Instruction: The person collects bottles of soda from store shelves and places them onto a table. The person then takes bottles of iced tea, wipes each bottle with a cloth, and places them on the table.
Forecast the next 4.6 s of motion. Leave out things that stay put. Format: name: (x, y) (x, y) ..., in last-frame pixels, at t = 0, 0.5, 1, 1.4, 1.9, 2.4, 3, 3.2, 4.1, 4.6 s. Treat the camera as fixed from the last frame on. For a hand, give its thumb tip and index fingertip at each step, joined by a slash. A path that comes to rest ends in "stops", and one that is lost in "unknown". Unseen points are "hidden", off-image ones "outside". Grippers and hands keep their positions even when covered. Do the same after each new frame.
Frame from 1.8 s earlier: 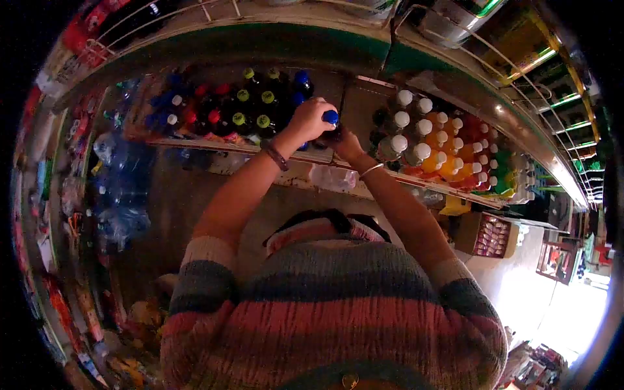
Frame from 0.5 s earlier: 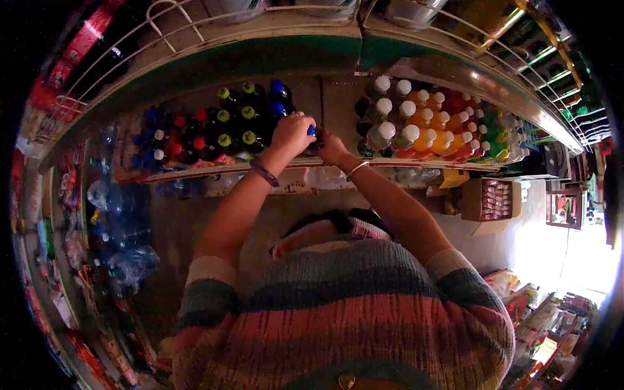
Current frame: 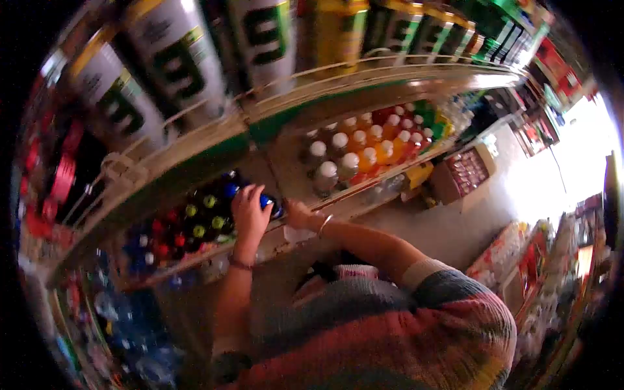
blue-capped Pepsi bottle: (272, 207) (296, 209) hidden hidden hidden hidden hidden hidden hidden hidden
left hand: (270, 204)/(262, 187) (358, 236)/(355, 224) (483, 234)/(485, 226) (499, 219)/(501, 214) (538, 191)/(539, 189) (549, 174)/(547, 173) (542, 142)/(542, 142) (546, 135)/(545, 135) (552, 128)/(552, 128) (557, 122)/(557, 122)
right hand: (283, 218)/(285, 204) (376, 244)/(374, 240) (462, 259)/(462, 252) (492, 249)/(494, 243) (530, 213)/(529, 211) (553, 186)/(551, 184) (552, 149)/(550, 147) (555, 145)/(553, 144) (559, 133)/(557, 132) (560, 127)/(560, 126)

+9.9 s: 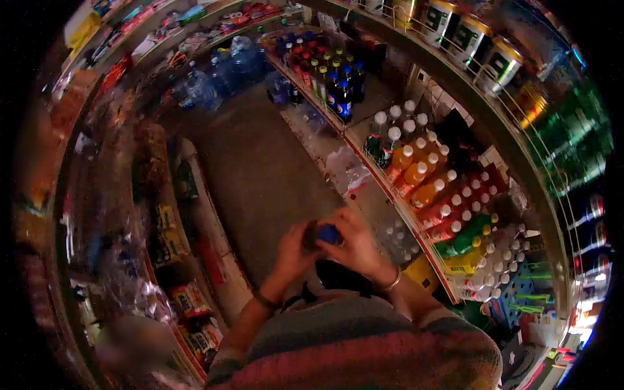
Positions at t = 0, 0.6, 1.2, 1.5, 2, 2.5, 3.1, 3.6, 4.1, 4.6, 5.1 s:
blue-capped Pepsi bottle: (321, 236) (358, 72) (359, 68) (357, 78) (356, 78) (358, 82) (358, 84) (356, 76) (355, 73) hidden hidden
left hand: (320, 250)/(311, 219) (356, 89)/(359, 67) (361, 61)/(367, 61) (364, 67)/(369, 70) (363, 66)/(367, 71) (365, 70)/(371, 74) (365, 76)/(374, 77) (363, 67)/(370, 66) (333, 89)/(340, 92) (352, 194)/(359, 200) (375, 330)/(376, 332)
right hand: (322, 240)/(324, 222) (356, 69)/(361, 55) (359, 67)/(368, 62) (359, 78)/(366, 74) (354, 81)/(362, 76) (358, 81)/(364, 83) (355, 83)/(365, 78) (359, 77)/(364, 74) (335, 111)/(342, 112) (351, 222)/(357, 221) (365, 363)/(372, 359)

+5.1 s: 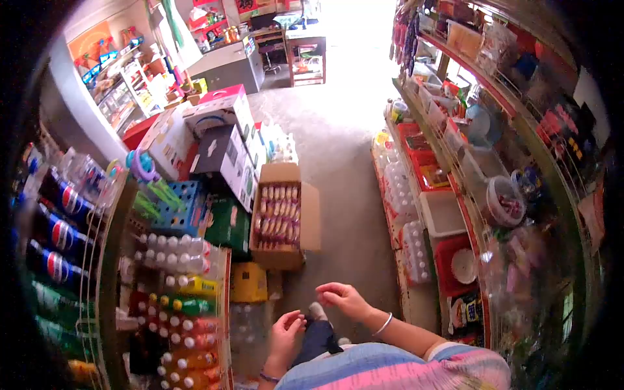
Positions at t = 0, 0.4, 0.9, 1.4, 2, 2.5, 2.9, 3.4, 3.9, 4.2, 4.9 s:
left hand: (299, 319)/(300, 313) (301, 214)/(302, 211) (344, 132)/(345, 135) (321, 105)/(321, 107) (317, 64)/(317, 65) (318, 49)/(318, 50) (309, 45)/(309, 46) (310, 36)/(310, 36) (309, 29)/(308, 29) (304, 28)/(303, 27) (305, 24)/(304, 23)
right hand: (325, 294)/(317, 291) (330, 192)/(325, 192) (364, 114)/(359, 113) (339, 88)/(335, 90) (331, 63)/(329, 64) (331, 42)/(329, 43) (321, 36)/(319, 38) (319, 35)/(317, 36) (318, 25)/(317, 26) (311, 23)/(311, 23) (305, 22)/(306, 21)

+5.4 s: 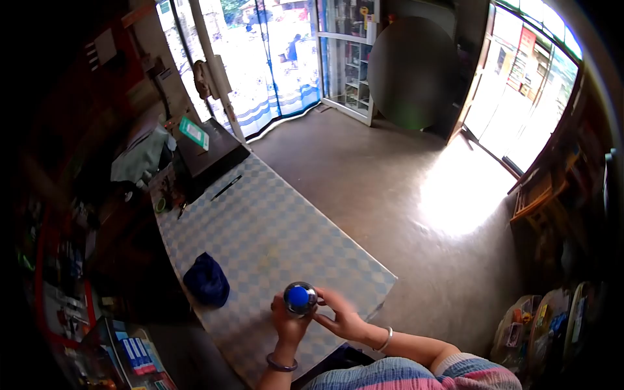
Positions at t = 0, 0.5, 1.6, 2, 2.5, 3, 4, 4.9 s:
blue-capped Pepsi bottle: (299, 299) (461, 348) (550, 375) hidden hidden hidden hidden hidden
left hand: (317, 307)/(297, 295) (457, 361)/(460, 342) (544, 377)/(551, 371) unknown
right hand: (314, 317)/(313, 289) (453, 362)/(466, 344) unknown

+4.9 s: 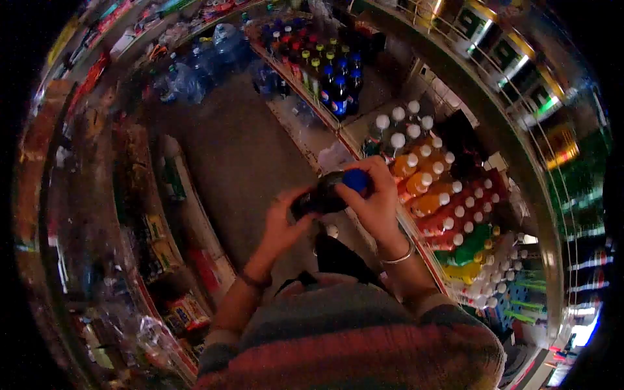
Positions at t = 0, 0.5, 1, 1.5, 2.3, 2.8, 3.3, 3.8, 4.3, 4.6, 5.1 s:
blue-capped Pepsi bottle: (327, 195) (379, 65) hidden hidden hidden hidden hidden hidden hidden hidden hidden
left hand: (310, 216)/(307, 192) (364, 75)/(364, 62) (369, 49)/(373, 51) (361, 50)/(365, 52) (357, 51)/(361, 54) (349, 57)/(354, 58) (314, 82)/(319, 85) (337, 166)/(342, 170) (361, 332)/(364, 334) (389, 372)/(390, 372) outside
right hand: (340, 187)/(350, 170) (386, 62)/(398, 56) (381, 81)/(390, 80) (375, 89)/(383, 87) (375, 92)/(382, 90) (366, 91)/(374, 88) (323, 102)/(327, 102) (340, 196)/(345, 195) (352, 362)/(357, 361) outside outside

